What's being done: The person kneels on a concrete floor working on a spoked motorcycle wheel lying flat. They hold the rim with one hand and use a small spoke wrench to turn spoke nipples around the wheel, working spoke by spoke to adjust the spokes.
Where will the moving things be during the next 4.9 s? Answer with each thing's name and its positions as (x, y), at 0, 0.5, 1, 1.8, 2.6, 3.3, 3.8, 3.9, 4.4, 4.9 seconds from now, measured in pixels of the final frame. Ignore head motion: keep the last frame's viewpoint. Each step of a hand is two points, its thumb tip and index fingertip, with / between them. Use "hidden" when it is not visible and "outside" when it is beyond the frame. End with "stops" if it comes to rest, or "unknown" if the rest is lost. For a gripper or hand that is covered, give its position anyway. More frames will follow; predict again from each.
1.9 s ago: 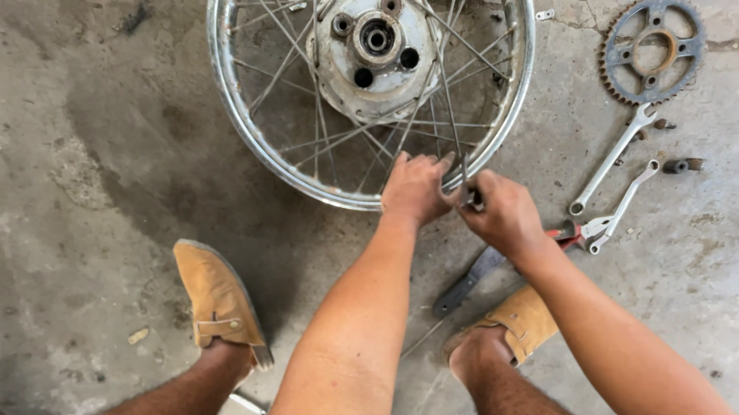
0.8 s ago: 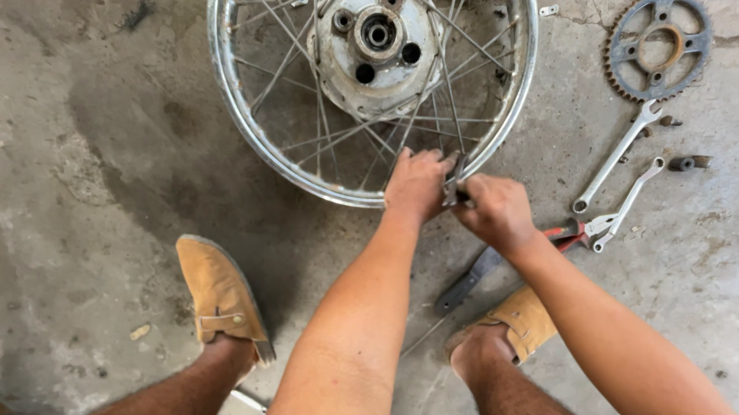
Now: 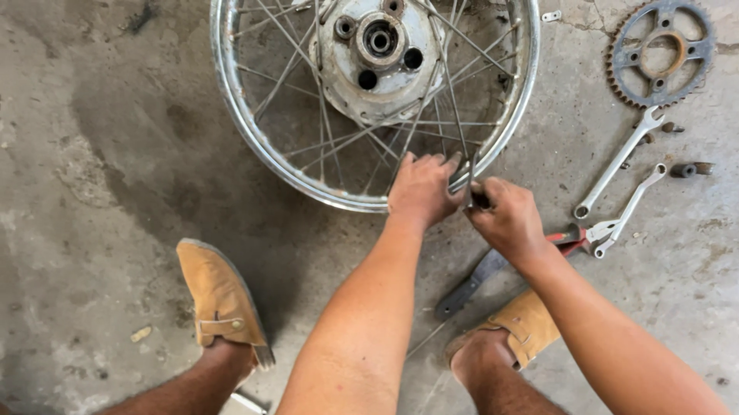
spoked motorcycle wheel: (376, 48) (377, 49) (377, 49) (397, 48) (390, 45) (389, 46) (391, 46) (389, 46) (393, 49) (386, 47)
small dark spoke wrench: (471, 187) (464, 192) (451, 189) (491, 166) (464, 189) (484, 168) (458, 193) (446, 198) (428, 203) (497, 170)
left hand: (466, 194)/(457, 157) (458, 194)/(458, 170) (454, 175)/(456, 168) (446, 203)/(439, 184) (458, 200)/(442, 177) (459, 199)/(440, 177) (457, 202)/(441, 177) (452, 203)/(441, 177) (429, 189)/(437, 180) (452, 204)/(439, 176)
right hand: (468, 204)/(479, 196) (462, 207)/(470, 199) (444, 203)/(459, 198) (493, 161)/(499, 164) (472, 203)/(479, 198) (500, 171)/(503, 169) (477, 219)/(470, 212) (453, 229)/(449, 222) (431, 217)/(422, 206) (518, 169)/(510, 170)

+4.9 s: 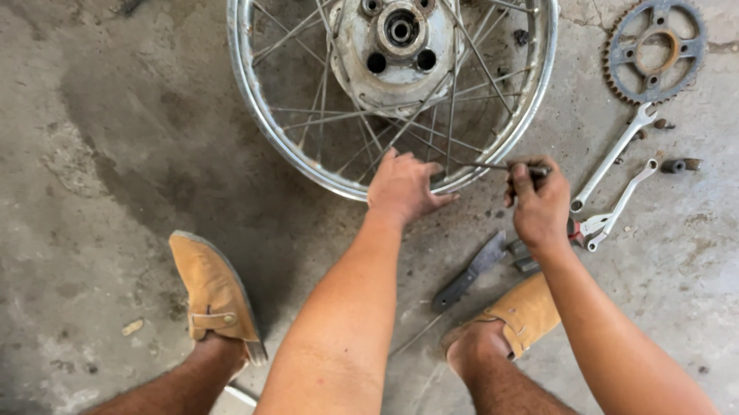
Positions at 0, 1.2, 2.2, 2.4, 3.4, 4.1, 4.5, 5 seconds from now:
small dark spoke wrench: (499, 167) (444, 190) (432, 192) (433, 191) (441, 200) (490, 169) (480, 172) (479, 151)
left hand: (452, 199)/(439, 172) (437, 185)/(441, 174) (432, 182)/(443, 173) (432, 215)/(440, 174) (436, 187)/(441, 173) (459, 200)/(448, 178) (460, 199)/(447, 172) (466, 200)/(444, 167)
right hand: (519, 166)/(512, 167) (445, 222)/(431, 202) (434, 207)/(422, 192) (440, 205)/(425, 190) (441, 220)/(433, 206) (507, 165)/(497, 176) (480, 172)/(485, 167) (467, 160)/(482, 166)

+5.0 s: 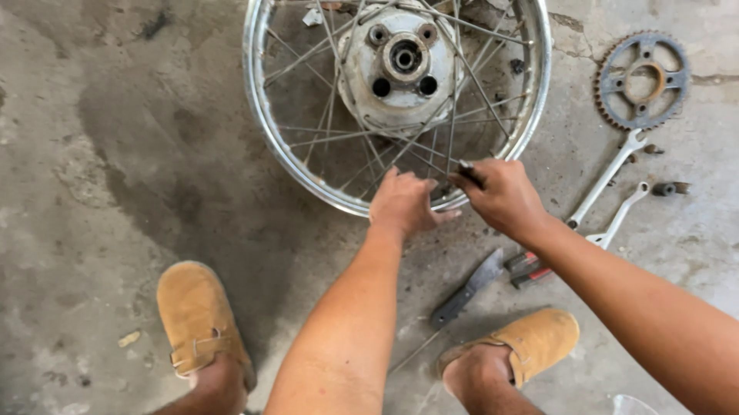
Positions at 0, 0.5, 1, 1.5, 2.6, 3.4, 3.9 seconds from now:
spoked motorcycle wheel: (398, 65) (385, 73) (387, 80) (384, 83) (385, 73) (391, 90) (385, 82)
small dark spoke wrench: (468, 173) (468, 184) (447, 215) (439, 228) (488, 192) (460, 188) (499, 165)
left hand: (454, 220)/(433, 188) (449, 219)/(425, 189) (447, 218)/(427, 197) (437, 217)/(432, 204) (466, 202)/(442, 191) (452, 210)/(439, 188) (460, 208)/(438, 189)
right hand: (457, 181)/(470, 187) (460, 193)/(461, 186) (445, 221)/(450, 214) (436, 232)/(442, 233) (495, 190)/(499, 196) (452, 186)/(462, 184) (518, 154)/(512, 163)

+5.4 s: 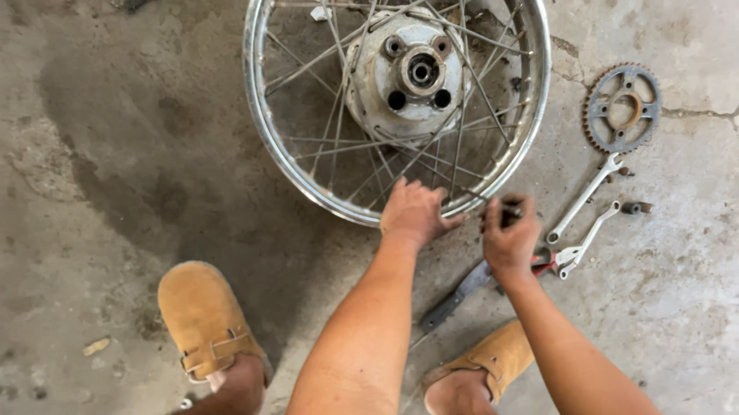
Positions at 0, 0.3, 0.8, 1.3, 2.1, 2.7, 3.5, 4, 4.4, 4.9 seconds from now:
spoked motorcycle wheel: (400, 81) (401, 75) (401, 73) (406, 74) (407, 75) (409, 73) (386, 74) (388, 70) (391, 77) (382, 72)
small dark spoke wrench: (492, 204) (476, 216) (477, 198) (495, 187) (489, 177) (475, 213) (501, 185) (498, 200) (514, 163) (520, 148)
left hand: (463, 221)/(441, 199) (466, 218)/(442, 195) (466, 216)/(439, 195) (471, 219)/(444, 199) (466, 219)/(442, 193) (466, 222)/(448, 194) (475, 216)/(456, 197) (484, 206)/(472, 178) (493, 205)/(476, 178) (493, 200)/(477, 170)
right hand: (491, 198)/(501, 200) (472, 217)/(483, 214) (468, 197)/(480, 196) (504, 175)/(491, 191) (480, 170)/(485, 178) (478, 228)/(480, 216) (508, 181)/(505, 184) (495, 215)/(494, 199) (512, 156)/(514, 167) (520, 144)/(521, 148)

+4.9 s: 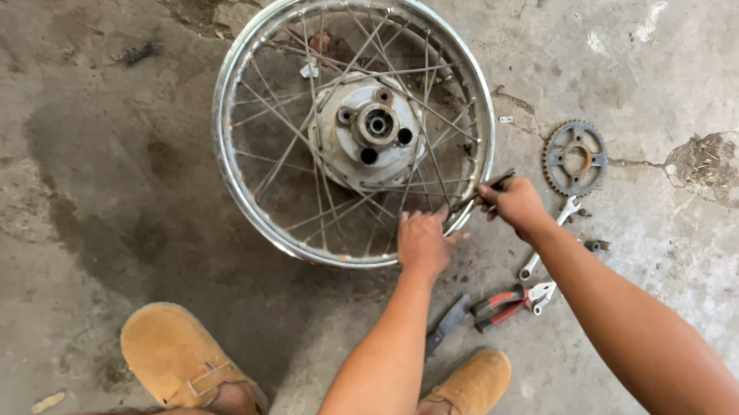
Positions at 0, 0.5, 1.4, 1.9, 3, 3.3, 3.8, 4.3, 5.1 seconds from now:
small dark spoke wrench: (482, 191) (470, 218) (481, 207) (460, 236) (476, 212) (454, 235) (479, 212) (478, 207) (467, 231)
right hand: (481, 188)/(482, 192) (461, 226)/(467, 219) (473, 212)/(482, 205) (461, 258)/(463, 238) (467, 216)/(470, 207) (459, 245)/(456, 239) (485, 218)/(481, 213) (470, 208)/(477, 207) (469, 245)/(470, 230)

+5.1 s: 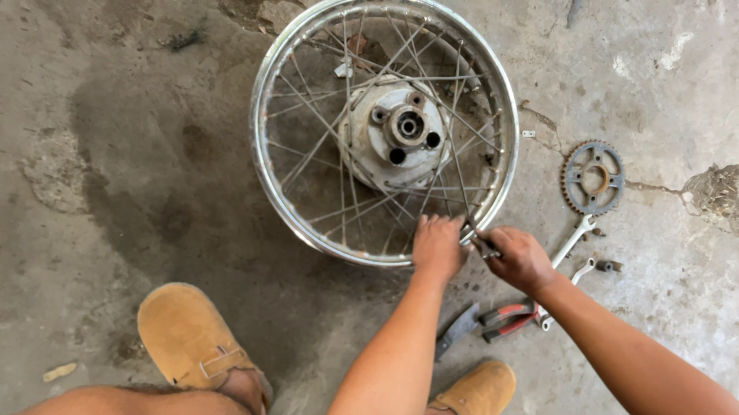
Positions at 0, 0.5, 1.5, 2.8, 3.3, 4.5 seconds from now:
small dark spoke wrench: (480, 239) (474, 240) (507, 202) (512, 207) (496, 227) (492, 229)
right hand: (481, 253)/(483, 238) (473, 252)/(475, 244) (520, 185)/(521, 191) (525, 198)/(522, 206) (496, 226)/(503, 229) (489, 232)/(497, 229)

